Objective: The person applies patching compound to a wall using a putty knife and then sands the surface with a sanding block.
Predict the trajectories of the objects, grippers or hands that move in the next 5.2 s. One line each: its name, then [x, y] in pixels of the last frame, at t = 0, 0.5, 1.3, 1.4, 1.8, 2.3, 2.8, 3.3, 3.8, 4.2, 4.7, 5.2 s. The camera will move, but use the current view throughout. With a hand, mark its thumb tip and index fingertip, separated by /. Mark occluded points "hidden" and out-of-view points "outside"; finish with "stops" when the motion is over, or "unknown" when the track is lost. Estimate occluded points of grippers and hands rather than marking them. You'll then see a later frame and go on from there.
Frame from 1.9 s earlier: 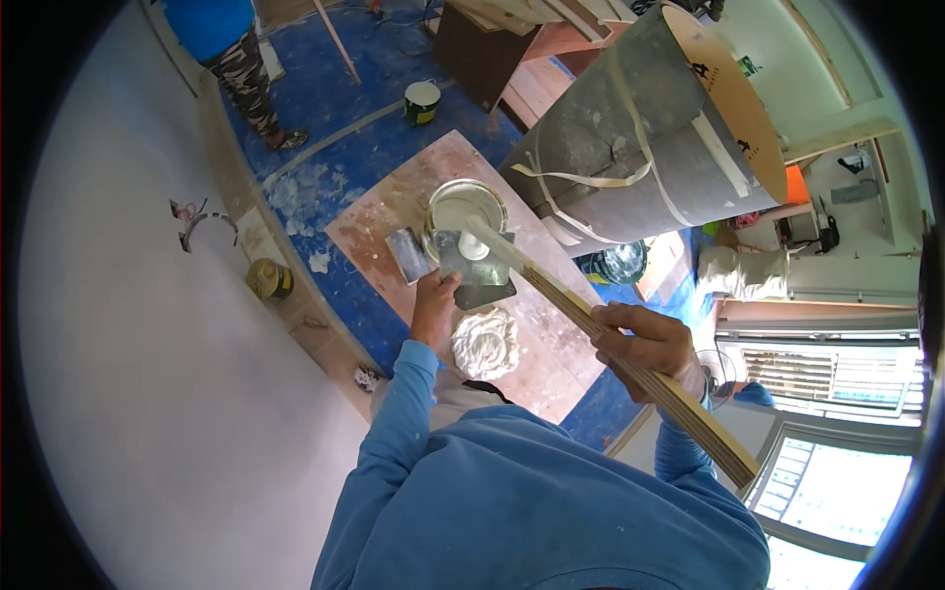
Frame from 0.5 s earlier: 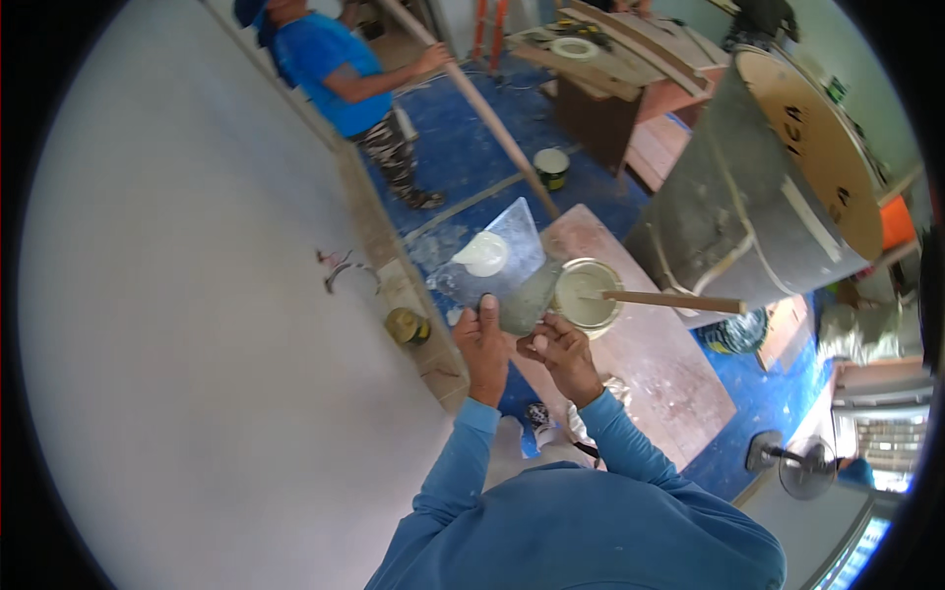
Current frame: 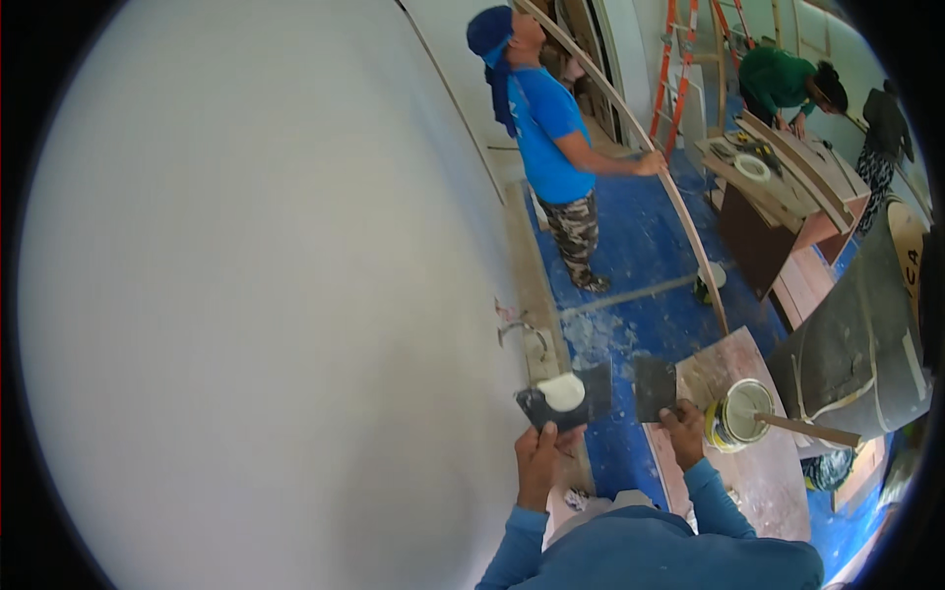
dark rectangular metal putty blade: [564, 400] [521, 398] [488, 267] [483, 259] [499, 273] [510, 291] [527, 300] [529, 303] [525, 316] [522, 300] [522, 306] [522, 310]
gray rectangular metal putty blade: [654, 388] [603, 295] [542, 233] [529, 242] [516, 228] [517, 199] [494, 193] [470, 178] [445, 143] [443, 164] [454, 162] [436, 121]
left hand: [550, 425]/[559, 411] [495, 406]/[507, 402] [479, 281]/[480, 276] [477, 275]/[479, 270] [491, 283]/[490, 263] [502, 299]/[502, 300] [520, 305]/[517, 308] [522, 309]/[520, 312] [520, 322]/[519, 326] [514, 309]/[513, 312] [516, 315]/[515, 317] [516, 324]/[517, 325]
right hand: [663, 412]/[664, 403] [616, 313]/[614, 304] [550, 229]/[543, 226] [536, 236]/[529, 235] [519, 226]/[510, 221] [525, 200]/[512, 196] [502, 192]/[496, 190] [473, 180]/[475, 185] [453, 151]/[449, 151] [452, 167]/[449, 168] [453, 154]/[450, 159] [435, 110]/[432, 115]

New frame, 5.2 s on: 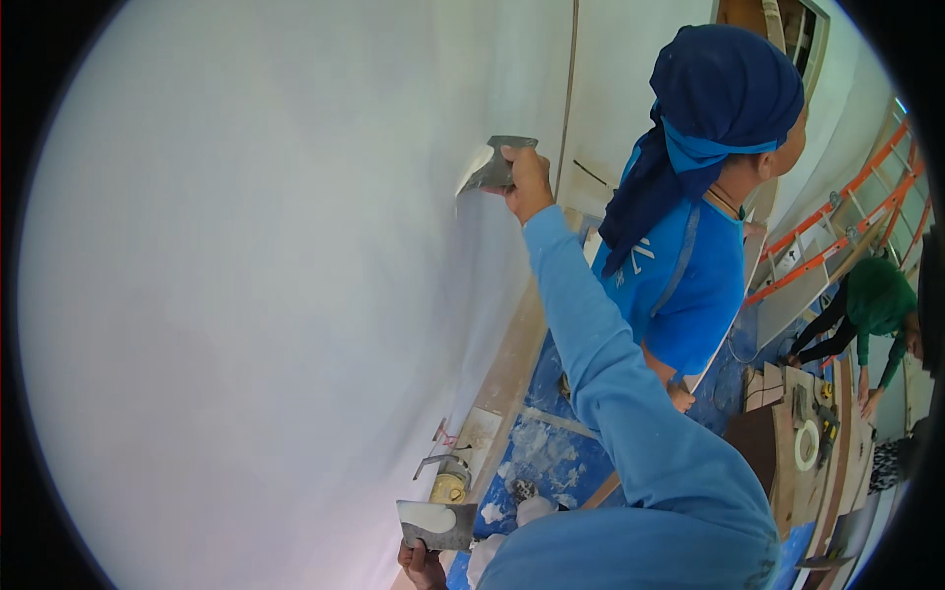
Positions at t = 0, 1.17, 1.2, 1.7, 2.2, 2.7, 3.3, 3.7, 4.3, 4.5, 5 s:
dark rectangular metal putty blade: [436, 525] hidden hidden hidden [475, 473] [438, 441] [421, 445] [448, 452] [445, 505] [450, 516] [459, 510]
gray rectangular metal putty blade: [495, 165] outside outside outside outside [464, 425] [545, 367] [488, 432] [503, 283] [469, 248] [477, 288]
left hand: [416, 543]/[418, 540] [427, 507]/[431, 501] [428, 503]/[432, 497] [432, 496]/[435, 485] [442, 489]/[447, 481] [402, 462]/[412, 438] [397, 470]/[398, 444] [429, 471]/[432, 446] [426, 522]/[427, 510] [430, 531]/[432, 524] [434, 526]/[439, 518]
right hand: [502, 145]/[497, 145] outside outside unknown

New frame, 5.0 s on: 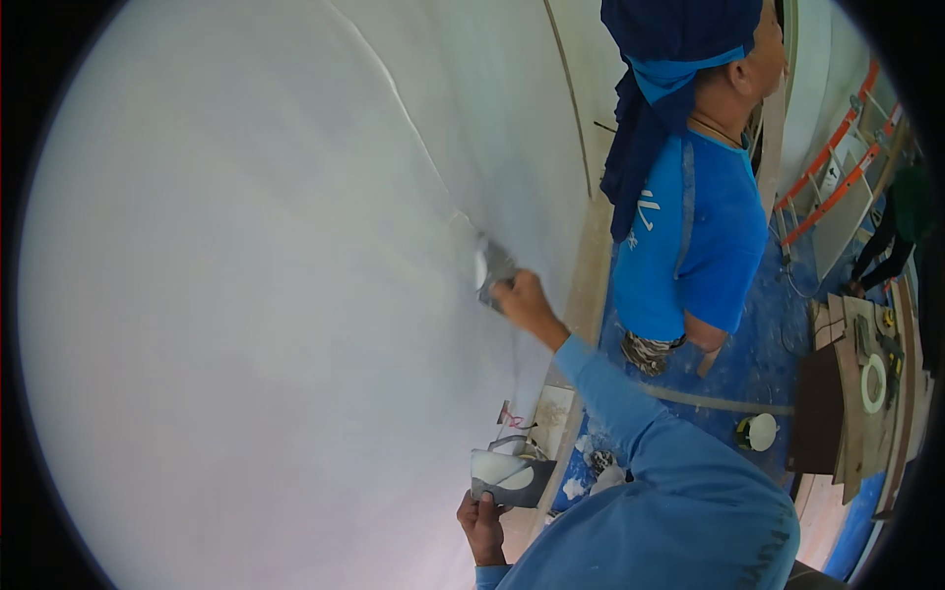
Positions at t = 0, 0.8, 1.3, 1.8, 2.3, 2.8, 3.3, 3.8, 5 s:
dark rectangular metal putty blade: [509, 479] [505, 483] [499, 479] [502, 471] [500, 468] [500, 460] [449, 435] [421, 435] [486, 489]
gray rectangular metal putty blade: [495, 270] [461, 180] [397, 57] outside outside [370, 55] [446, 422] [535, 357] [487, 264]
left hand: [485, 495]/[491, 488] [478, 498]/[488, 491] [476, 495]/[482, 495] [477, 486]/[485, 485] [478, 487]/[485, 482] [462, 475]/[474, 453] [425, 455]/[428, 430] [405, 465]/[404, 438] [464, 505]/[470, 497]
right hand: [492, 287]/[495, 288] [461, 161]/[460, 163] [395, 31]/[396, 42] outside unknown

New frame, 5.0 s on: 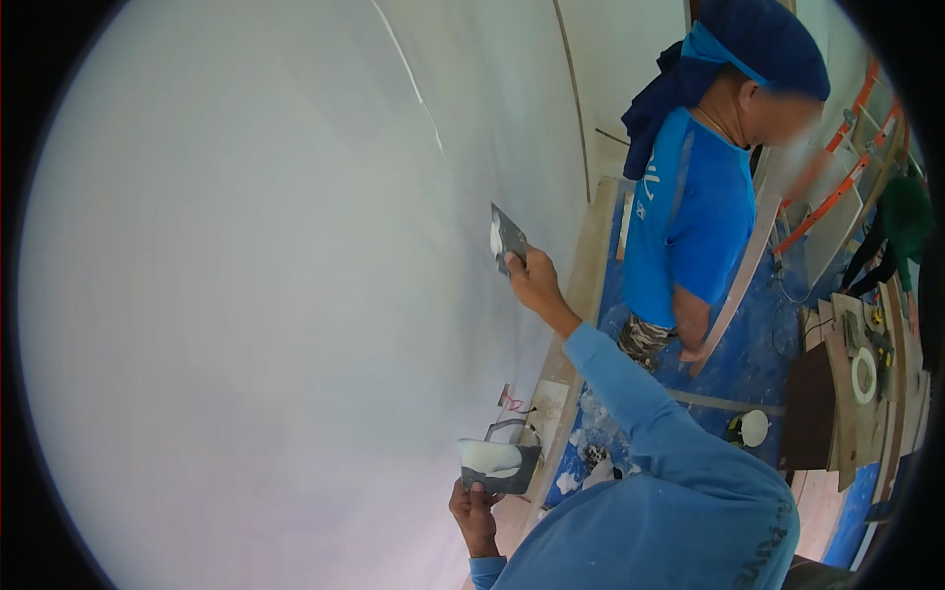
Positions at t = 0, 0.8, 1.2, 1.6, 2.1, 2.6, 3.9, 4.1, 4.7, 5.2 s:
dark rectangular metal putty blade: [498, 465] [497, 448] [487, 450] [488, 450] [480, 447] hidden [449, 403] [449, 403] [439, 367] [476, 409]
gray rectangular metal putty blade: [506, 239] [506, 251] [484, 232] [443, 155] [402, 59] [359, 5] [432, 369] [454, 383] [521, 365] [509, 371]
left hand: [476, 481]/[480, 474] [475, 465]/[481, 459] [464, 467]/[471, 463] [465, 463]/[473, 460] [457, 461]/[467, 461] [448, 439]/[459, 442] [425, 419]/[431, 405] [424, 416]/[428, 397] [420, 395]/[419, 377] [466, 434]/[470, 409]
right hand: [511, 261]/[509, 259] [506, 249]/[505, 253] [478, 224]/[478, 224] [440, 139]/[443, 140] [398, 33]/[405, 40] outside [452, 371]/[425, 360] [479, 396]/[435, 383] [529, 361]/[526, 345] [517, 366]/[510, 351]

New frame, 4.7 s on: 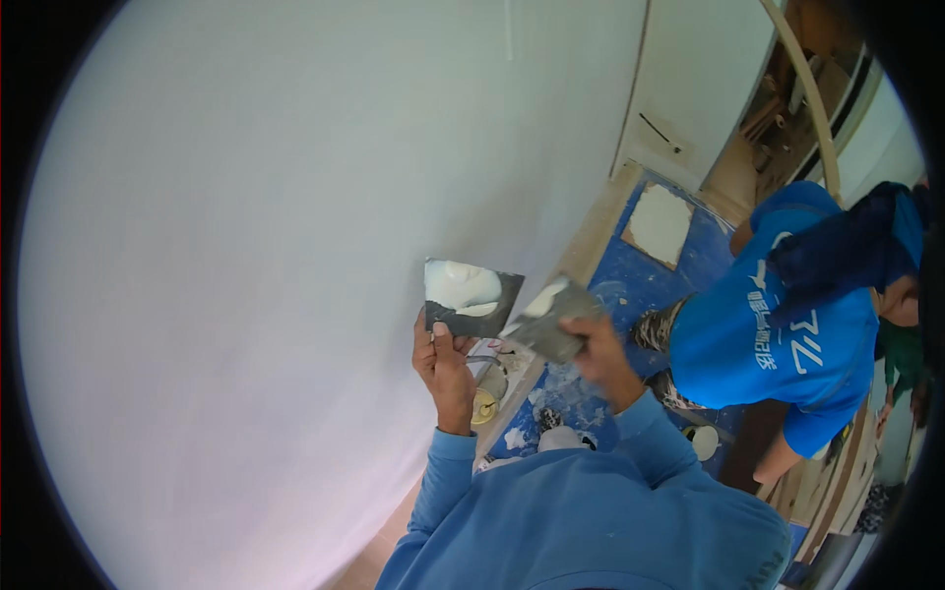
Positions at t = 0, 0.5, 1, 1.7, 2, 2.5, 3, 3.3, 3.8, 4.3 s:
dark rectangular metal putty blade: [470, 298] [494, 355] [488, 388] [498, 387] [490, 395] [496, 395] [494, 392] [499, 386] [486, 375] [479, 385]
gray rectangular metal putty blade: [554, 319] [543, 323] [548, 187] [553, 199] [538, 186] [541, 97] outside outside hidden hidden
left hand: [441, 326]/[440, 303] [474, 381]/[488, 354] [460, 397]/[468, 393] [470, 394]/[479, 392] [461, 401]/[471, 399] [469, 402]/[478, 405] [466, 400]/[476, 400] [467, 391]/[477, 392] [457, 387]/[465, 391] [448, 402]/[457, 402]
right hand: [566, 317]/[563, 299] [556, 320]/[547, 300] [544, 210]/[541, 204] [552, 198]/[549, 196] [539, 176]/[533, 176] [546, 80]/[543, 80] outside outside unknown

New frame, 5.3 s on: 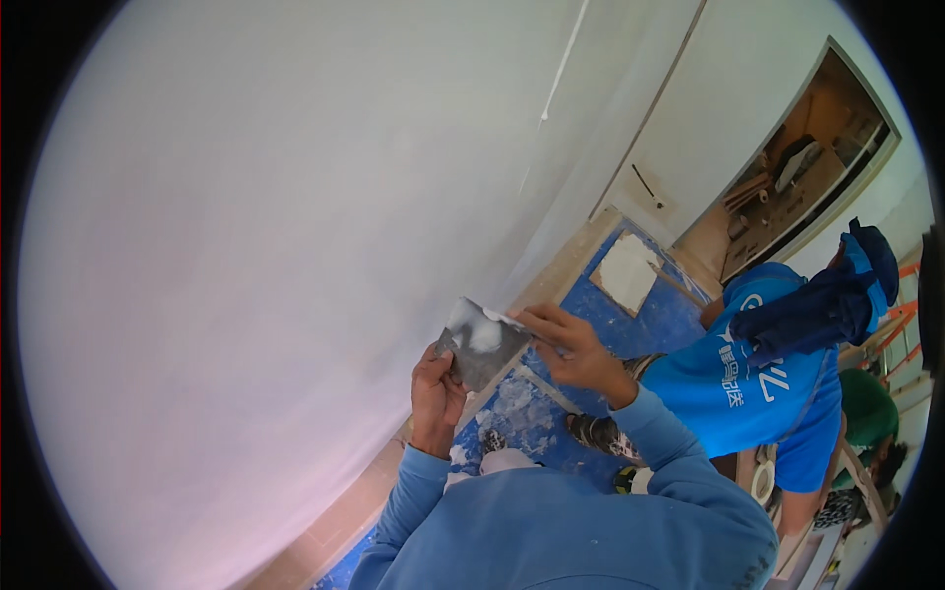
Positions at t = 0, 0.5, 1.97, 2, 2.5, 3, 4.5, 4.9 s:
dark rectangular metal putty blade: [483, 344] [483, 341] [456, 424] [455, 425] [461, 419] [457, 426] hidden hidden
gray rectangular metal putty blade: [517, 323] [523, 322] [484, 220] [469, 232] [530, 238] [546, 178] hidden hidden
left hand: [449, 352]/[459, 337] [447, 346]/[454, 329] [437, 426]/[437, 417] [436, 428]/[435, 419] [439, 425]/[439, 417] [439, 432]/[438, 424] [433, 371]/[439, 372] [430, 370]/[437, 370]
right hand: [542, 343]/[519, 307] [537, 353]/[518, 317] [490, 248]/[500, 223] [473, 264]/[481, 235] [532, 235]/[527, 231] [556, 165]/[553, 159] unknown

